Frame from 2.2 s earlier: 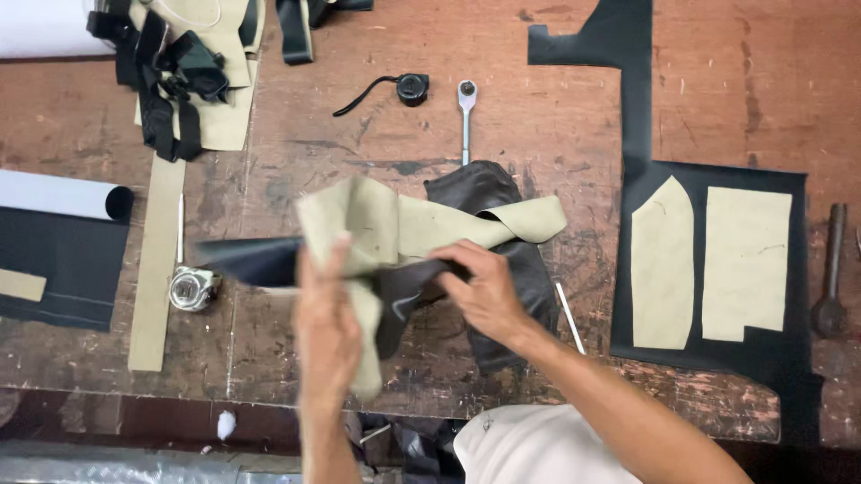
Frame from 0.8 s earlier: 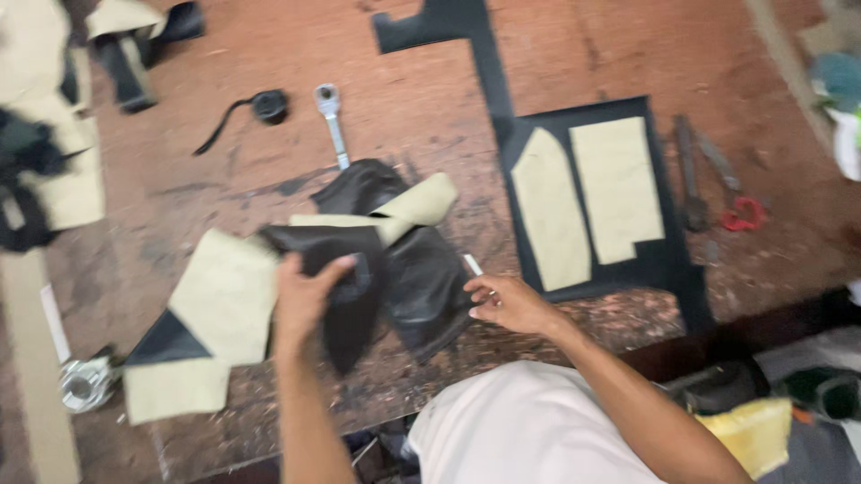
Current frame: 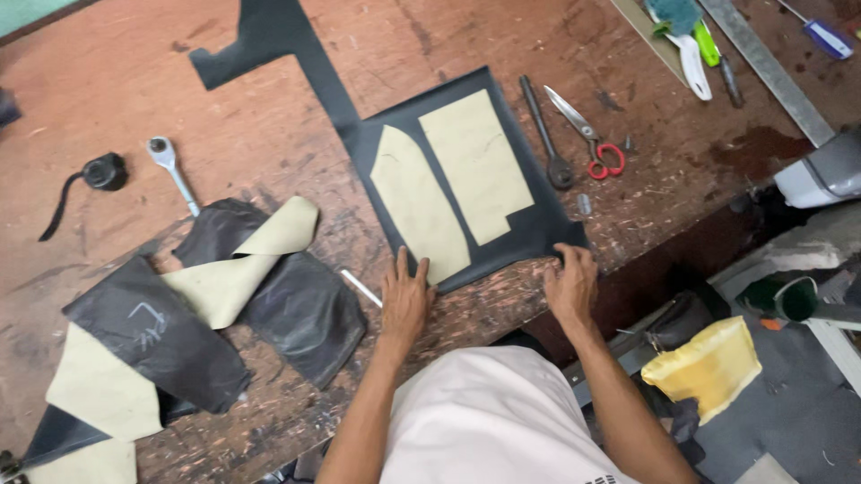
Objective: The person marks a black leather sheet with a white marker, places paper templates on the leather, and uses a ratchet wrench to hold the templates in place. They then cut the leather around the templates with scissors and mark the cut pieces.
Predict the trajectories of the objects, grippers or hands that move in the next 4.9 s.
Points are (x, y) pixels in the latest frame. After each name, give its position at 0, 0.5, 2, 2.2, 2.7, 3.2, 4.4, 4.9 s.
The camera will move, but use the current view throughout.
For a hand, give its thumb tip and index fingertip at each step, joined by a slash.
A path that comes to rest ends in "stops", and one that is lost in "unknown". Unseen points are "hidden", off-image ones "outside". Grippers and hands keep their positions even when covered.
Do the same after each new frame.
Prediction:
pointed beige template: (418, 204) (418, 204) (418, 204) (416, 199) (415, 207) (463, 252) (481, 238) (483, 240)
notched rectangular beige template: (476, 164) (476, 164) (476, 164) (476, 164) (481, 162) (590, 161) (451, 169) (445, 179)
left hand: (433, 288)/(423, 256) (450, 285)/(438, 250) (459, 263)/(434, 237) (451, 255)/(404, 238) (435, 253)/(412, 246) (419, 285)/(424, 258) (486, 270)/(469, 240) (470, 221)/(448, 191)
right hand: (549, 268)/(559, 247) (579, 260)/(588, 253) (582, 258)/(596, 250) (545, 221)/(557, 203) (499, 175)/(520, 147) (611, 149)/(615, 127) (471, 133)/(457, 113) (474, 119)/(468, 93)

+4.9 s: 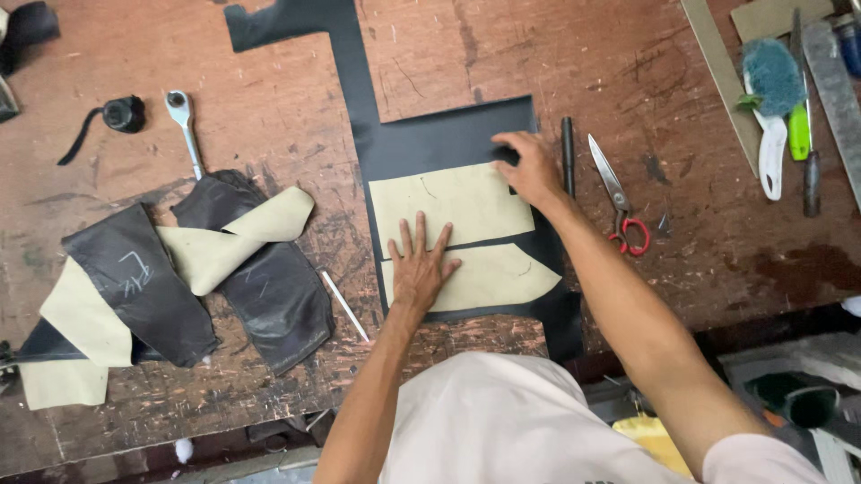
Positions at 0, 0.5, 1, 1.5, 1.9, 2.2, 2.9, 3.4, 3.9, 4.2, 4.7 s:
left hand: (463, 258)/(450, 220) (484, 301)/(477, 266) (486, 306)/(480, 269) (485, 307)/(481, 273) (486, 309)/(482, 274) (487, 309)/(483, 275) (371, 316)/(355, 303) (332, 331)/(305, 322) (329, 329)/(304, 319) (338, 329)/(317, 318) (458, 319)/(458, 290)
right hand: (492, 160)/(492, 132) (581, 296)/(589, 284) (560, 324)/(583, 301) (560, 322)/(582, 301) (561, 322)/(583, 300) (562, 320)/(584, 302) (575, 304)/(590, 294) (493, 309)/(497, 294) (490, 306)/(494, 291) (542, 323)/(561, 305) (563, 340)/(581, 324)

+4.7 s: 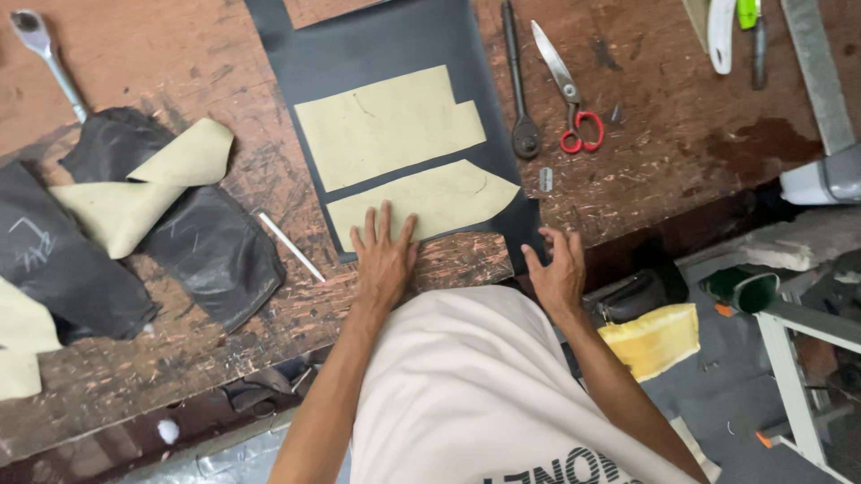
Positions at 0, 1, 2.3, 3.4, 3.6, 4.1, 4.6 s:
black ratchet wrench: (518, 83) (518, 83) (512, 75) (408, 216) stops
left hand: (416, 245)/(412, 214) (409, 253)/(398, 218) (400, 259)/(383, 234) (401, 274)/(375, 243) (397, 271)/(369, 244) (352, 249)/(339, 249) (346, 245)/(334, 245)
right hand: (524, 249)/(541, 230) (468, 248)/(461, 218) (512, 108)/(523, 98) (438, 222)/(432, 207) stops

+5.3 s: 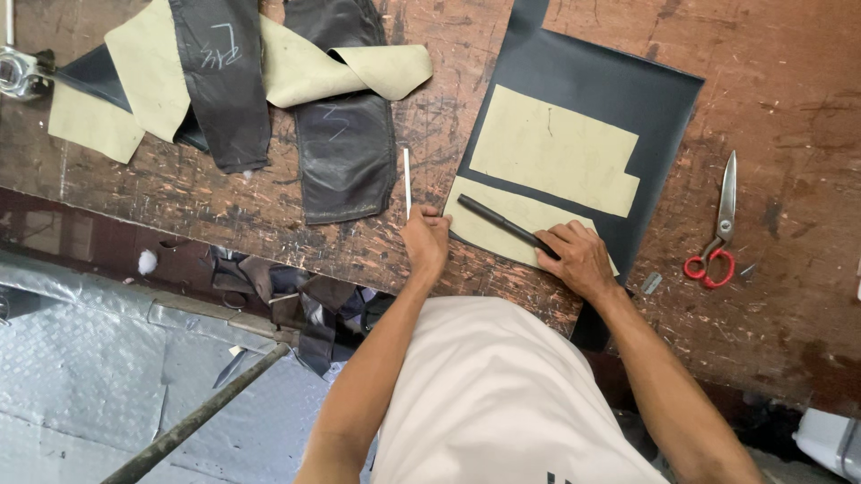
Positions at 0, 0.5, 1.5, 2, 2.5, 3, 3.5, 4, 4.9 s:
left hand: (447, 217)/(435, 212) (447, 214)/(432, 210) (447, 213)/(430, 209) (447, 213)/(430, 210) (449, 217)/(437, 216) (484, 251)/(505, 240) (504, 275)/(527, 258) (516, 273)/(543, 262) (557, 279)/(576, 268)
right hand: (536, 252)/(540, 237) (537, 250)/(539, 236) (539, 246)/(542, 232) (539, 249)/(542, 234) (583, 241)/(596, 221) (602, 280)/(629, 268) (608, 278)/(620, 274) (581, 285)/(595, 280) (699, 277)/(717, 266)

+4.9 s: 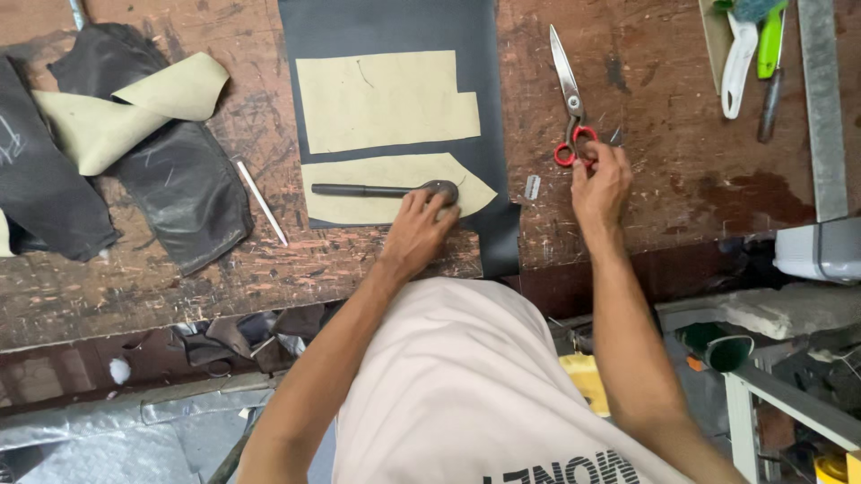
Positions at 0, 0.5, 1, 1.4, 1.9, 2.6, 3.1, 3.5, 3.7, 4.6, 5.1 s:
red-handled scissors: (572, 102) (576, 114) (574, 237) (566, 234) (543, 226) (542, 227) (528, 220) (520, 213) (517, 208) (503, 201) (502, 203)
left hand: (442, 223)/(454, 205) (459, 213)/(484, 200) (458, 213)/(482, 199) (458, 211)/(478, 193) (466, 213)/(474, 193) (467, 214)/(471, 191) (467, 215)/(466, 186) (467, 215)/(465, 185) (465, 211)/(460, 181) (462, 203)/(442, 170) (463, 204)/(442, 171)
right hand: (575, 163)/(585, 144) (574, 161)/(579, 153) (594, 269)/(590, 262) (602, 266)/(592, 262) (580, 259)/(572, 252) (580, 260)/(574, 255) (562, 257)/(557, 250) (554, 252)/(548, 244) (552, 248)/(548, 242) (531, 237)/(528, 231) (530, 240)/(525, 236)

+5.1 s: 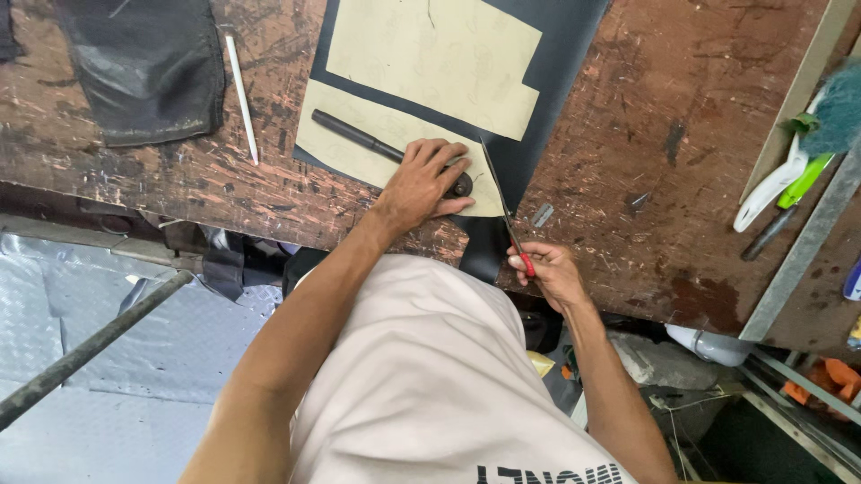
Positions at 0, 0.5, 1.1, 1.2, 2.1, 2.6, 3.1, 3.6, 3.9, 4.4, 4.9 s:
red-handled scissors: (506, 215) (506, 214) (516, 202) (523, 191) (535, 170) (528, 166) (516, 159) (497, 149) (491, 144) (475, 137) (458, 129)
left hand: (471, 204)/(466, 160) (471, 204)/(465, 159) (473, 205)/(466, 160) (473, 205)/(466, 160) (473, 206)/(465, 160) (473, 206)/(466, 159) (460, 201)/(448, 156) (432, 186)/(413, 142) (415, 171)/(392, 129) (392, 161)/(365, 118) (389, 160)/(355, 116)
right hand: (513, 261)/(510, 253) (513, 261)/(510, 252) (536, 243)/(531, 234) (551, 230)/(545, 221) (576, 200)/(567, 188) (572, 200)/(562, 187) (559, 192)/(553, 179) (539, 181)/(533, 169) (532, 177)/(527, 164) (517, 168)/(513, 156) (501, 161)/(496, 146)

